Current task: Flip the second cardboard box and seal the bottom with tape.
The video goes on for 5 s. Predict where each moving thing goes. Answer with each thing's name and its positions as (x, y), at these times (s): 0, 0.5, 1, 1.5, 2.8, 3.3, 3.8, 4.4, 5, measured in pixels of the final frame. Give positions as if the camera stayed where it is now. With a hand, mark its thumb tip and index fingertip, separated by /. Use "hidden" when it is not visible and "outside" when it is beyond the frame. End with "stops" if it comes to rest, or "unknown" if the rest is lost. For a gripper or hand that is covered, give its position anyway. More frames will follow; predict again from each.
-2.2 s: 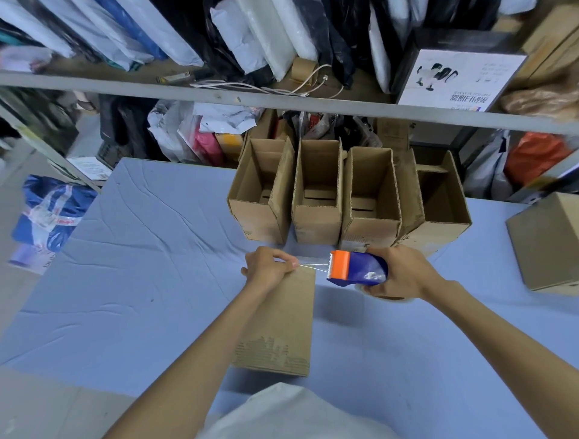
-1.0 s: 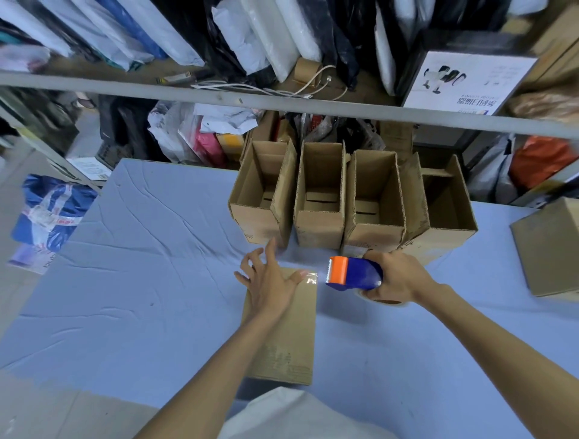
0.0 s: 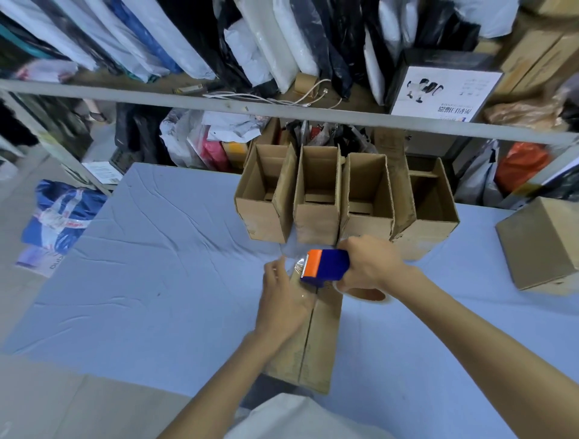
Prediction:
small closed cardboard box: (305, 331) (306, 334) (298, 323) (300, 321) (299, 318) (304, 299) (306, 286) stops
orange and blue tape dispenser: (331, 267) (332, 268) (358, 273) (397, 294) (376, 292) (373, 320) stops
left hand: (317, 292)/(289, 252) (339, 310)/(282, 255) (332, 304)/(285, 250) (331, 304)/(284, 250) (329, 306)/(283, 250) (297, 249)/(288, 236) (294, 257)/(283, 249) (288, 241)/(288, 241) (289, 240)/(286, 241)
right hand: (331, 283)/(333, 248) (324, 279)/(329, 248) (337, 299)/(347, 261) (378, 316)/(387, 285) (381, 319)/(375, 283) (334, 257)/(337, 251) (333, 269)/(339, 258) (335, 257)/(336, 249) (332, 254)/(332, 252)

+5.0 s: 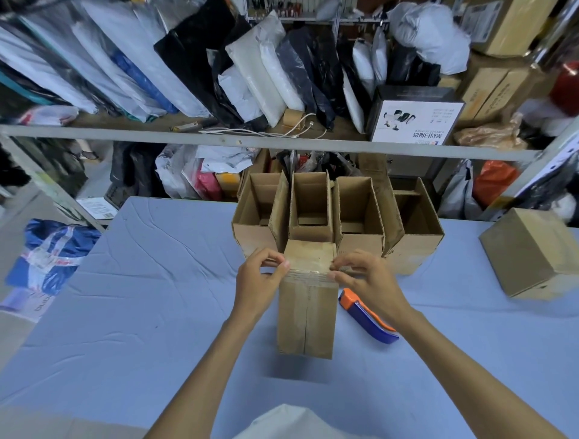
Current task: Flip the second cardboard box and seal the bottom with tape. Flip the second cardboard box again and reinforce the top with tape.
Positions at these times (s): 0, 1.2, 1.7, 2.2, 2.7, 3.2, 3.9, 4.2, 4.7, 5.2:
small closed cardboard box: (308, 300) (308, 300) (312, 300) (309, 303) (313, 304) (297, 316) (302, 306) (302, 305) (300, 302) (291, 300)
left hand: (287, 260)/(285, 262) (288, 260)/(282, 245) (298, 259)/(293, 248) (293, 256)/(299, 247) (287, 264)/(278, 246) (280, 285)/(269, 263) (295, 325)/(270, 293) (295, 326)/(270, 294) (297, 325)/(269, 295) (286, 321)/(261, 292)
right hand: (329, 271)/(329, 270) (327, 265)/(339, 251) (320, 263)/(330, 260) (315, 263)/(324, 266) (315, 294)/(322, 263) (335, 291)/(340, 293) (317, 341)/(328, 293) (318, 340)/(330, 295) (317, 327)/(331, 296) (361, 328)/(379, 310)

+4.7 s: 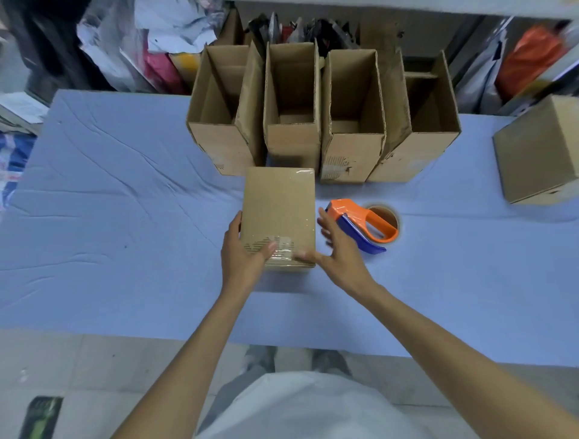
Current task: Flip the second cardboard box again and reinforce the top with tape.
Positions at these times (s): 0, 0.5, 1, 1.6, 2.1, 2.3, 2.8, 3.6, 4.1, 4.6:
small closed cardboard box: (280, 217) (268, 216) stops
orange and blue tape dispenser: (363, 224) (359, 221) (354, 205) (329, 234) (319, 248) (315, 254) (319, 253) (333, 272) (393, 273) (400, 269)
left hand: (276, 242)/(243, 211) (264, 238)/(233, 207) (278, 208)/(302, 180) (294, 217)/(305, 212) (266, 214)/(276, 213) (277, 231)/(278, 229) (281, 235)/(276, 230) (284, 250)/(283, 249) (266, 262)/(246, 224) (271, 262)/(243, 227)
right hand: (298, 245)/(315, 210) (347, 240)/(367, 222) (348, 218)/(364, 218) (335, 249)/(338, 218) (332, 247)/(328, 214) (313, 275)/(322, 224) (323, 268)/(324, 222) (327, 280)/(334, 248) (386, 282)/(393, 258) (393, 278)/(398, 252)

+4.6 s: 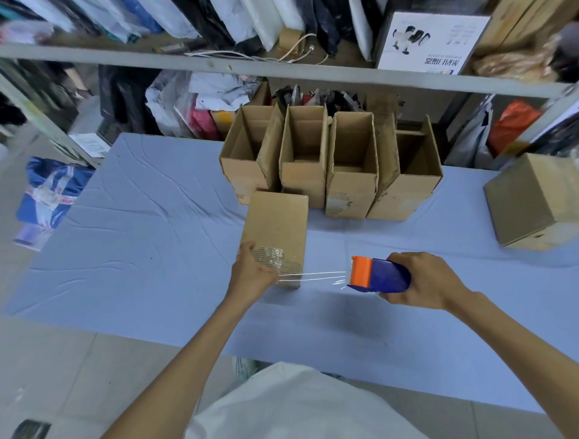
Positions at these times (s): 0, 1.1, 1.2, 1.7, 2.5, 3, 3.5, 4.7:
small closed cardboard box: (274, 238) (275, 238) (275, 239) (276, 240) (276, 239) (275, 239) (307, 236) (289, 241)
orange and blue tape dispenser: (381, 275) (379, 280) (379, 279) (378, 279) (378, 275) (378, 279) (362, 272) (333, 267)
left hand: (276, 274)/(255, 243) (289, 271)/(246, 226) (292, 272)/(251, 229) (292, 260)/(250, 232) (302, 268)/(270, 230) (311, 255)/(259, 225) (291, 242)/(278, 225) (286, 253)/(269, 232)
right hand: (384, 296)/(388, 273) (383, 300)/(388, 278) (383, 299)/(388, 276) (381, 299)/(388, 278) (381, 295)/(387, 274) (380, 298)/(386, 273) (369, 291)/(376, 269) (341, 284)/(348, 259)

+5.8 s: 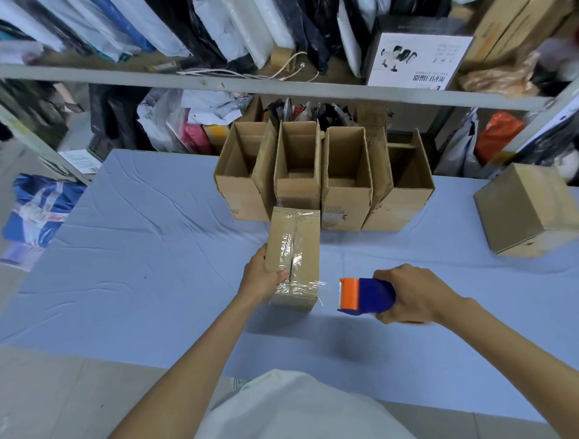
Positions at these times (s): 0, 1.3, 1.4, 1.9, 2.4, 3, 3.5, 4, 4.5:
small closed cardboard box: (293, 258) (293, 263) (292, 262) (294, 262) (296, 262) (289, 253) (293, 254) (288, 241) (289, 256)
orange and blue tape dispenser: (368, 296) (387, 353) (380, 325) (364, 301) (339, 296) stops
left hand: (286, 272)/(278, 247) (289, 275)/(280, 254) (290, 274)/(280, 254) (291, 268)/(272, 256) (283, 272)/(272, 262) (271, 251)/(258, 247) (279, 233)/(301, 215) (270, 226)/(278, 213) (270, 249)/(259, 229)
right hand: (379, 316)/(379, 293) (373, 320)/(372, 302) (361, 308)/(376, 286) (369, 298)/(364, 274) (335, 293)/(330, 297) (291, 301)/(306, 227) (306, 291)/(305, 206) (328, 244)/(335, 224) (321, 247)/(332, 237)

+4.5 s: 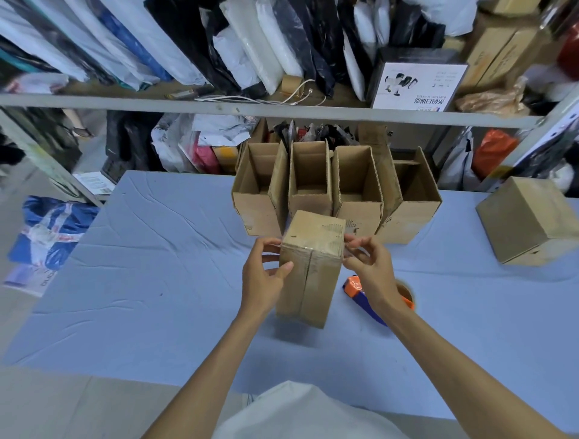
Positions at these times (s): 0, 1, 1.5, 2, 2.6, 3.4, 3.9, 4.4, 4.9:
left hand: (292, 262)/(282, 242) (299, 258)/(295, 252) (297, 252)/(295, 250) (296, 249)/(294, 250) (301, 247)/(299, 235) (308, 249)/(297, 247) (309, 247)/(297, 245) (304, 238)/(296, 240) (301, 229)/(288, 231)
right hand: (341, 259)/(351, 248) (340, 262)/(342, 256) (338, 256)/(339, 250) (340, 249)/(348, 257) (322, 246)/(346, 241) (336, 240)/(346, 247) (332, 233)/(345, 248) (336, 230)/(342, 244) (333, 244)/(339, 233)

